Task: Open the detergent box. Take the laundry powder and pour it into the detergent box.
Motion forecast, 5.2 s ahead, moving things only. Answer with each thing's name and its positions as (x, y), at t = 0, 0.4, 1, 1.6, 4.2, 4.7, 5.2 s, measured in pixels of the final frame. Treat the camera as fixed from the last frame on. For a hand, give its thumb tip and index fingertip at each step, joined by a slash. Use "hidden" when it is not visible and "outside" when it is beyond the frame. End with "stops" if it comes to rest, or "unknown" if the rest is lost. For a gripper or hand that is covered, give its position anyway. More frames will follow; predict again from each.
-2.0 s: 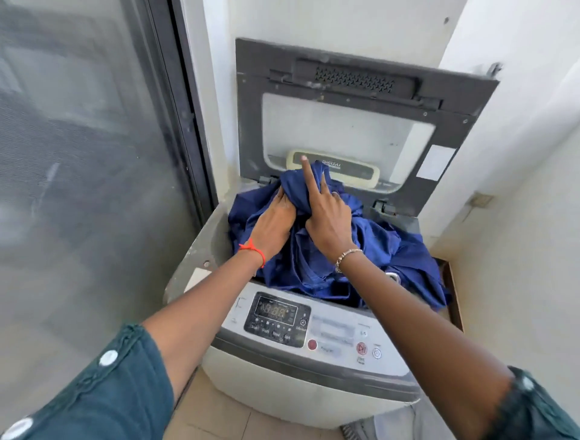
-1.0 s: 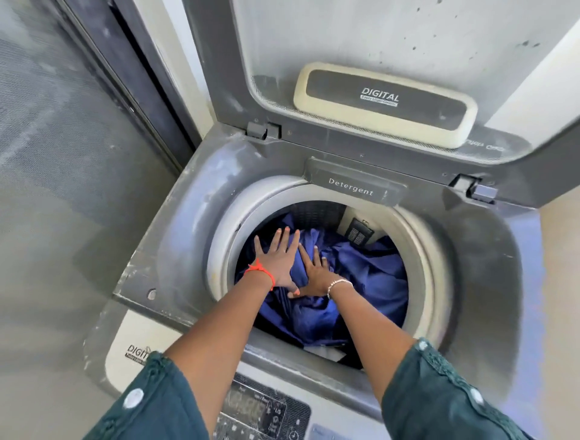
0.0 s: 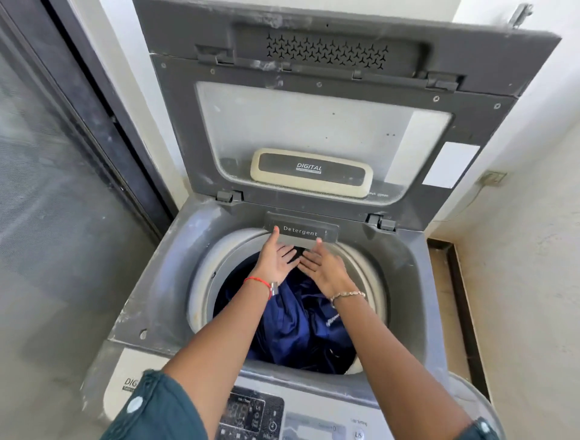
grey detergent drawer: (301, 230) (302, 229) (302, 230) (302, 231) (299, 240) (291, 238) (291, 238)
left hand: (281, 227)/(287, 246) (284, 212)/(288, 231) (275, 222)/(295, 224) (274, 223)/(290, 227) (289, 234)/(286, 251) (366, 238)/(346, 256) outside
right hand: (313, 241)/(308, 250) (318, 221)/(322, 239) (320, 223)/(324, 236) (320, 228)/(327, 242) unknown

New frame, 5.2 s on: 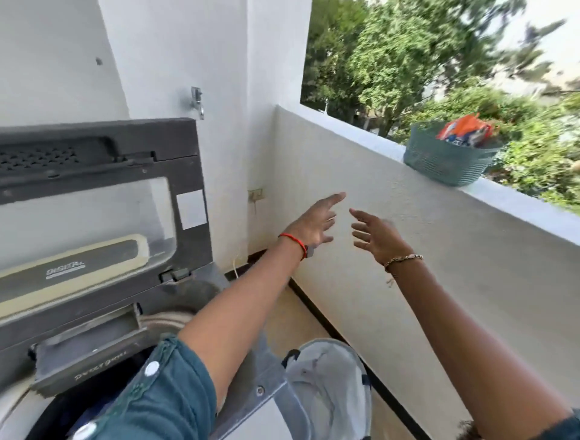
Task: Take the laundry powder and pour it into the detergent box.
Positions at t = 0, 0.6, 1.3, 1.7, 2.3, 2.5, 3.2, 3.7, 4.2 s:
orange laundry powder bag: (466, 132) (466, 132) (463, 134) (462, 137) (465, 120) (467, 95) (248, 195) (123, 306) (135, 294)
left hand: (349, 195)/(337, 205) (456, 142)/(424, 114) (462, 145)/(442, 129) (458, 146)/(437, 120) (460, 137)/(438, 104) (460, 115)/(437, 79) (259, 233)/(233, 200) (136, 338)/(123, 318) (134, 320)/(139, 311)
right hand: (345, 211)/(347, 218) (461, 141)/(498, 123) (468, 139)/(482, 129) (474, 134)/(487, 124) (494, 112)/(496, 104) (500, 87)/(506, 76) (280, 167)/(282, 149) (150, 291)/(177, 270) (140, 307)/(151, 294)

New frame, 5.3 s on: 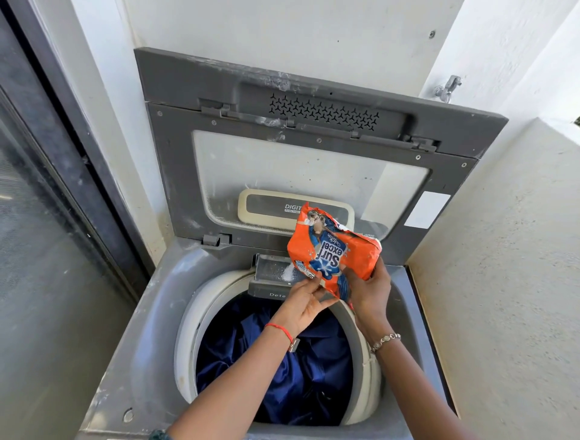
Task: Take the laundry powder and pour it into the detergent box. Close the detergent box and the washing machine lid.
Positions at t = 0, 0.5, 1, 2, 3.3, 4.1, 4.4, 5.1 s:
grey detergent drawer: (276, 279) (276, 279) (276, 279) (276, 279) (276, 279) (276, 279) (276, 279) (288, 280)
orange laundry powder bag: (332, 251) (329, 251) (343, 257) outside outside outside hidden hidden
left hand: (322, 274)/(330, 273) (322, 274)/(331, 273) (329, 278)/(337, 275) outside outside (519, 267)/(503, 254) (285, 282)/(243, 265) (263, 276)/(254, 284)
right hand: (344, 264)/(356, 252) (342, 264)/(352, 254) (353, 270)/(366, 262) outside outside outside (412, 304)/(424, 277) (318, 285)/(316, 292)

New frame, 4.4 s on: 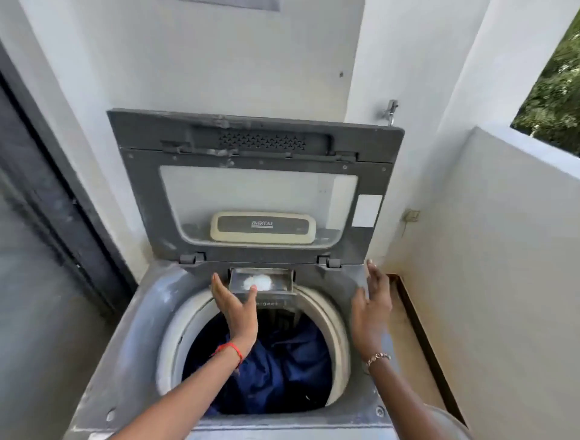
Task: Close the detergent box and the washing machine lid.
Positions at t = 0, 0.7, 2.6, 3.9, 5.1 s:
left hand: (253, 286)/(215, 275) (238, 287)/(231, 294) (238, 261)/(238, 279) (251, 247)/(238, 258) (255, 130)/(262, 101)
right hand: (361, 290)/(367, 265) (288, 289)/(289, 297) (290, 277)/(288, 283) (291, 258)/(288, 258) (287, 132)/(276, 114)

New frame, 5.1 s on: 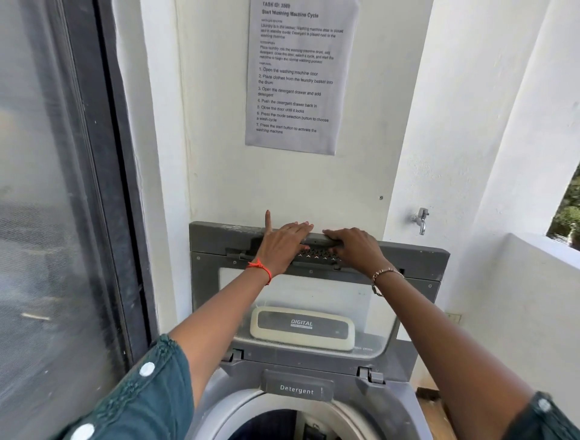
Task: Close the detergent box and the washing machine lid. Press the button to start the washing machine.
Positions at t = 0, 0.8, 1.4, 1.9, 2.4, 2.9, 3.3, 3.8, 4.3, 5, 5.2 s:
washing machine lid with window: (313, 295) (317, 355) outside outside stops
left hand: (305, 242)/(313, 219) (303, 376)/(300, 311) outside outside outside outside outside outside outside outside outside
right hand: (334, 246)/(324, 230) (299, 342)/(319, 346) outside outside outside outside outside outside outside outside outside

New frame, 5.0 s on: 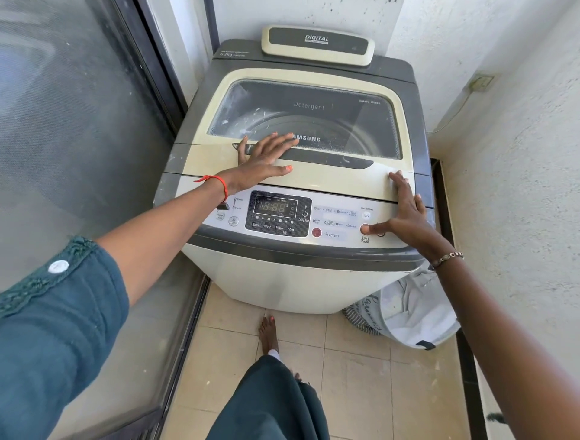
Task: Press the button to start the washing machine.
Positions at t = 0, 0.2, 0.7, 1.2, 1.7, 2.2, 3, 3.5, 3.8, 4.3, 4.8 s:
left hand: (292, 167)/(298, 141) (291, 167)/(299, 141) (291, 167)/(299, 141) (292, 169)/(299, 141) (291, 168)/(299, 142) (289, 166)/(297, 143) (284, 163)/(292, 144) (282, 163)/(290, 146) (284, 162)/(293, 147) (280, 153)/(290, 146) (287, 166)/(293, 158)
right hand: (362, 228)/(386, 173) (362, 227)/(385, 173) (362, 228)/(386, 174) (362, 227)/(385, 179) (363, 228)/(385, 174) (283, 221)/(336, 170) (258, 209)/(304, 171) (266, 218)/(303, 180) (258, 214)/(294, 182) (258, 212)/(302, 172) (261, 215)/(303, 176)

